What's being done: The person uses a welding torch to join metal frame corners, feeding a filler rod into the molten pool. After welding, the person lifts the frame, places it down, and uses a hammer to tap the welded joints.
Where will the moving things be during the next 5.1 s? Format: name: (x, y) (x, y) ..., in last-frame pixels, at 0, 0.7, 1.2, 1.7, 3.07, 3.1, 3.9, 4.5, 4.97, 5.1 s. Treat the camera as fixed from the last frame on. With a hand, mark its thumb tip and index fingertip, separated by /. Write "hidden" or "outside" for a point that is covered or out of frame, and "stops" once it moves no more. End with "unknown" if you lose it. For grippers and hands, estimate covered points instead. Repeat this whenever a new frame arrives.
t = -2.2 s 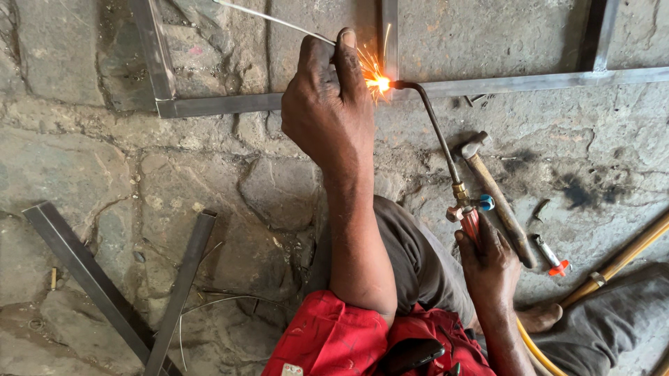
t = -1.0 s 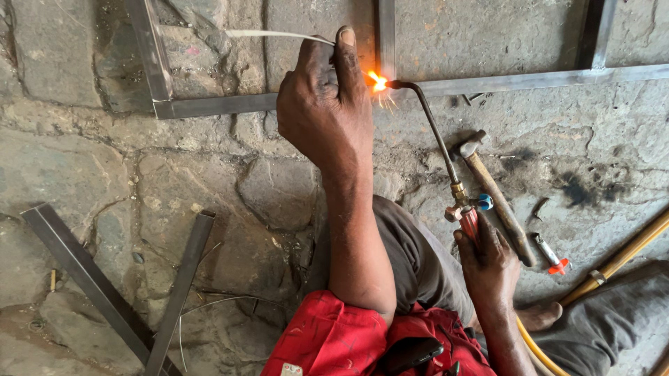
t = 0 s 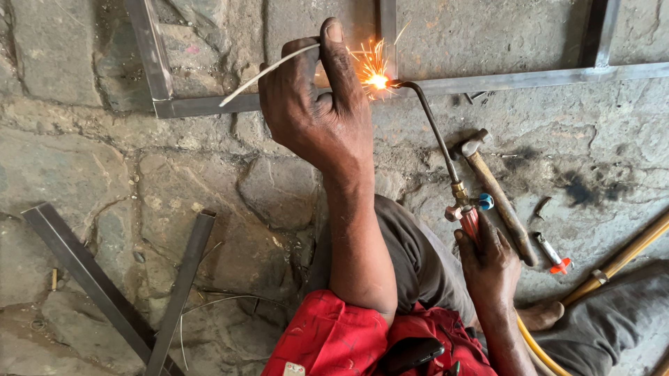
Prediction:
gas welding torch with red handle: (460, 194) (460, 192) (459, 191) (459, 192) (460, 192) (460, 192) (458, 191) (454, 190) (481, 200) (497, 213)
thin filler rod: (293, 55) (289, 51) (286, 48) (285, 49) (287, 48) (287, 48) (288, 47) (290, 49) (382, 44) hidden
left hand: (331, 31)/(330, 39) (332, 29)/(331, 40) (335, 27)/(331, 37) (335, 28)/(327, 41) (337, 30)/(335, 38) (337, 29)/(335, 39) (340, 29)/(337, 35) (342, 31)/(341, 39) outside outside
right hand: (458, 233)/(478, 211) (459, 231)/(478, 210) (458, 231)/(478, 209) (457, 232)/(478, 211) (458, 231)/(479, 210) (458, 231)/(479, 210) (456, 231)/(476, 209) (453, 230)/(473, 208) (471, 246)/(479, 225) (482, 263)/(485, 243)

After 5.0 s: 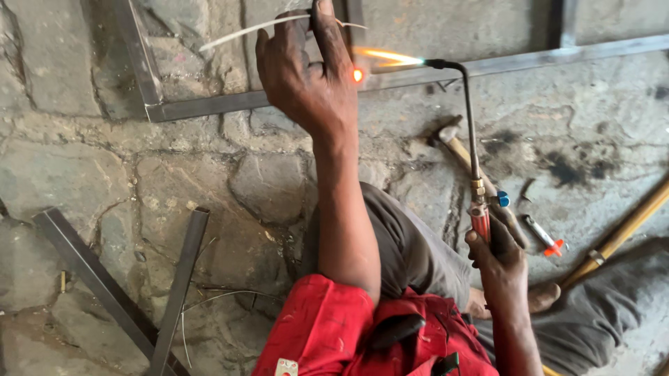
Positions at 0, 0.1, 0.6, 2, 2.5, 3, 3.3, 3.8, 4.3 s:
gas welding torch with red handle: (478, 190) (495, 202) (535, 237) (515, 229) (479, 236) (469, 239) (466, 234) (456, 233) (478, 221)
thin filler rod: (280, 21) outside (415, 110) stops
left hand: (321, 3)/(308, 4) outside (439, 137)/(454, 137) (509, 254)/(514, 240) (472, 244)/(483, 247) (480, 244)/(462, 226) (461, 231)/(458, 226) (458, 239)/(455, 225) (484, 241)/(498, 217)
right hand: (472, 236)/(479, 216) (484, 251)/(488, 233) (509, 284)/(507, 264) (524, 235)/(520, 227) (491, 228)/(485, 223) (492, 238)/(480, 233) (484, 236)/(481, 226) (476, 233)/(466, 226) (458, 248)/(451, 233)

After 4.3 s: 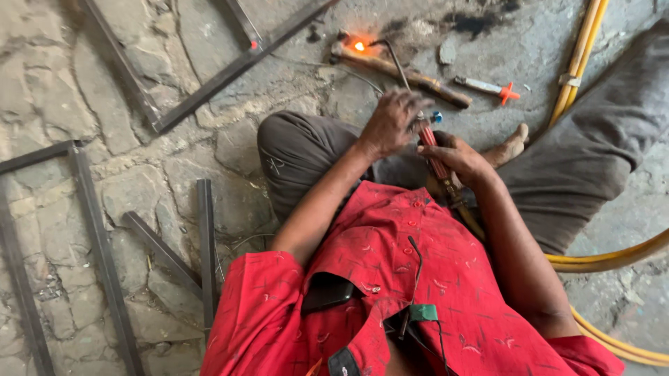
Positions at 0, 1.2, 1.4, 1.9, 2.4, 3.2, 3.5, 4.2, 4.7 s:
gas welding torch with red handle: (419, 115) (404, 120) (413, 122) (411, 111) (413, 127) hidden hidden outside outside
left hand: (430, 124)/(429, 99) (423, 124)/(410, 119) (422, 125)/(418, 99) (406, 138)/(384, 124) (406, 149)/(401, 131) (385, 158)/(395, 145) (385, 168)/(396, 155) (276, 200)/(259, 192) (313, 220)/(300, 208)
right hand: (421, 147)/(421, 142) (406, 159)/(416, 145) (405, 154)/(417, 143) (408, 142)/(421, 115) (437, 138)/(435, 123) (560, 176)/(563, 183) (553, 187)/(557, 195) (645, 201)/(653, 201) (579, 156)/(595, 156)

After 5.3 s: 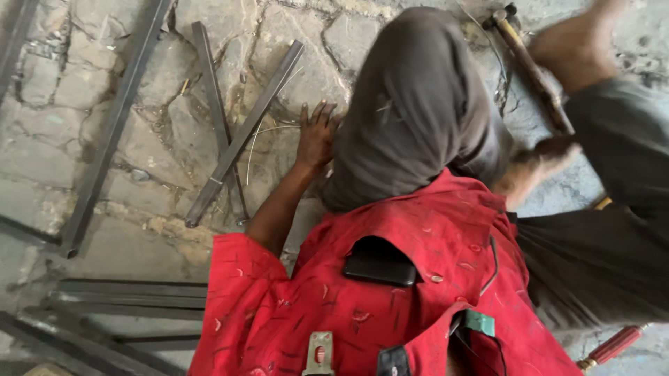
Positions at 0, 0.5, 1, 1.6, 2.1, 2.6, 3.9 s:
left hand: (340, 132)/(341, 112) (299, 57)/(290, 43) outside (415, 4)/outside outside outside outside
right hand: (568, 169)/(581, 171) (562, 143)/(574, 142) (557, 131)/(564, 130) (498, 93)/(478, 70) (563, 102)/(546, 99) (575, 117)/(557, 97) (632, 74)/(664, 60)

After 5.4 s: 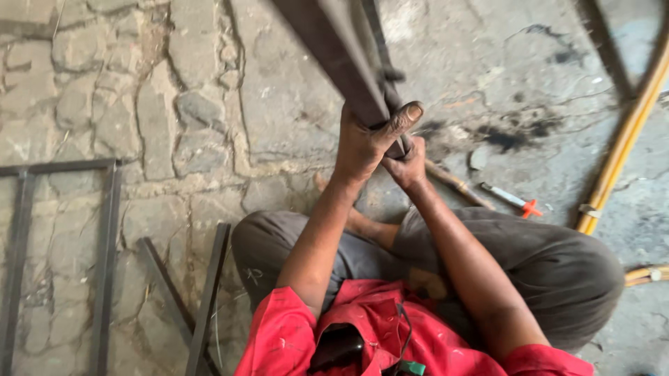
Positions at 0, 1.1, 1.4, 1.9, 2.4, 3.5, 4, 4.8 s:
square-tube metal frame with crossbars: (355, 57) outside outside outside outside (332, 47) (264, 96) (321, 75)
left hand: (417, 107)/(398, 81) (467, 47)/(457, 55) (472, 41)/(460, 51) outside/(464, 3) outside/(306, 17) (293, 163)/(296, 155) (204, 239)/(201, 236) (140, 125)/(127, 117)
right hand: (379, 152)/(384, 142) (395, 123)/(398, 120) (395, 122)/(397, 117) (389, 132)/(397, 114) (487, 90)/(460, 64) (357, 163)/(344, 172) (485, 77)/(496, 30) (479, 61)/(478, 37)

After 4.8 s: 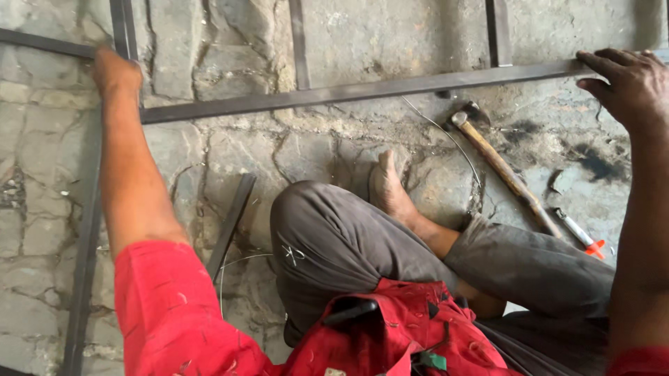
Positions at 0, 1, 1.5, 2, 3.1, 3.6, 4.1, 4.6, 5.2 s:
square-tube metal frame with crossbars: (387, 57) (409, 81) (399, 81) (263, 111) stops
wooden-handled hammer: (504, 171) (504, 171) (504, 171) (504, 171) (509, 144) (512, 132) (478, 138) (483, 133) (473, 119)
left hand: (131, 58)/(115, 43) (281, 159)/(279, 152) (287, 159)/(286, 153) (292, 153)/(290, 150) (301, 151)/(300, 149) (301, 151)/(299, 152) (301, 155)/(298, 156) (301, 155)/(299, 152) (339, 183)/(335, 156)
right hand: (571, 89)/(581, 60) (505, 106)/(534, 97) (484, 89)/(515, 63) (511, 162)/(526, 139) unknown

